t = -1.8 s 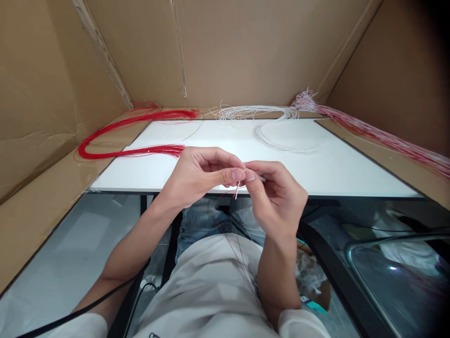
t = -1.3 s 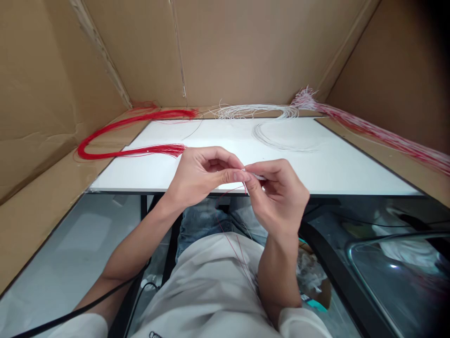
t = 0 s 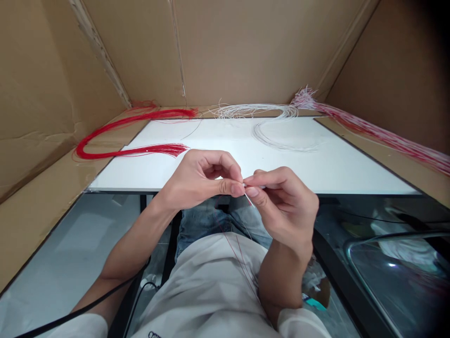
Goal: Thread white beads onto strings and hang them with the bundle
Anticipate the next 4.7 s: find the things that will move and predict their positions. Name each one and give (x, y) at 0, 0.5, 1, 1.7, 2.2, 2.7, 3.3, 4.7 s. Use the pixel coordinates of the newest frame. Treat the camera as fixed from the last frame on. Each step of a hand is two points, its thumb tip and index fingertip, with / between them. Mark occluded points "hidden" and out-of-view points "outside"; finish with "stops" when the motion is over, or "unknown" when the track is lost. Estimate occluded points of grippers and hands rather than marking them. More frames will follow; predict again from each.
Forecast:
red and white beaded string: (244, 188) (266, 184) (249, 155) (235, 170) (236, 174) (236, 175) (236, 177) (232, 179)
left hand: (251, 207)/(236, 181) (267, 210)/(250, 214) (264, 183)/(249, 188) (221, 167)/(224, 160) (219, 174)/(216, 176) (218, 176)/(213, 177) (219, 178)/(217, 179) (222, 177)/(222, 180)
right hand: (241, 190)/(246, 184) (279, 167)/(279, 148) (246, 165)/(244, 169) (249, 176)/(248, 181) (253, 178)/(253, 181) (254, 178)/(255, 182) (253, 177)/(253, 182) (243, 180)/(241, 186)

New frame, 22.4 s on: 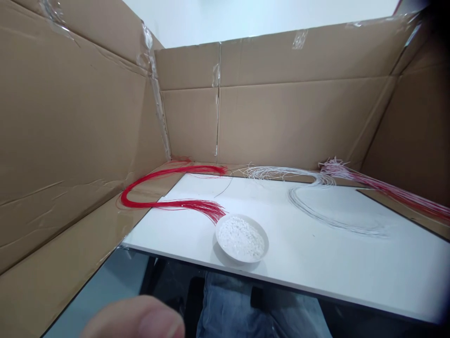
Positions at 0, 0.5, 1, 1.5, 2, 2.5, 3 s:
single red string: hidden hidden hidden hidden (199, 204) (195, 201) (187, 198)

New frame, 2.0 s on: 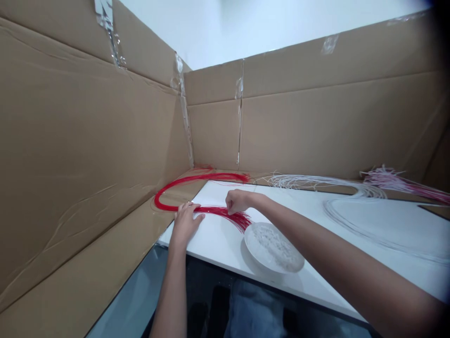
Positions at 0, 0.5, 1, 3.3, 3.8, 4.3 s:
single red string: (224, 209) (220, 206) (213, 203) hidden hidden outside
left hand: (201, 214)/(200, 206) (200, 214)/(204, 209) (199, 212)/(200, 206) (190, 208)/(192, 204) (191, 207)/(192, 204) (194, 194)/(192, 190)
right hand: (227, 216)/(229, 212) (227, 210)/(228, 206) (221, 206)/(222, 202) unknown

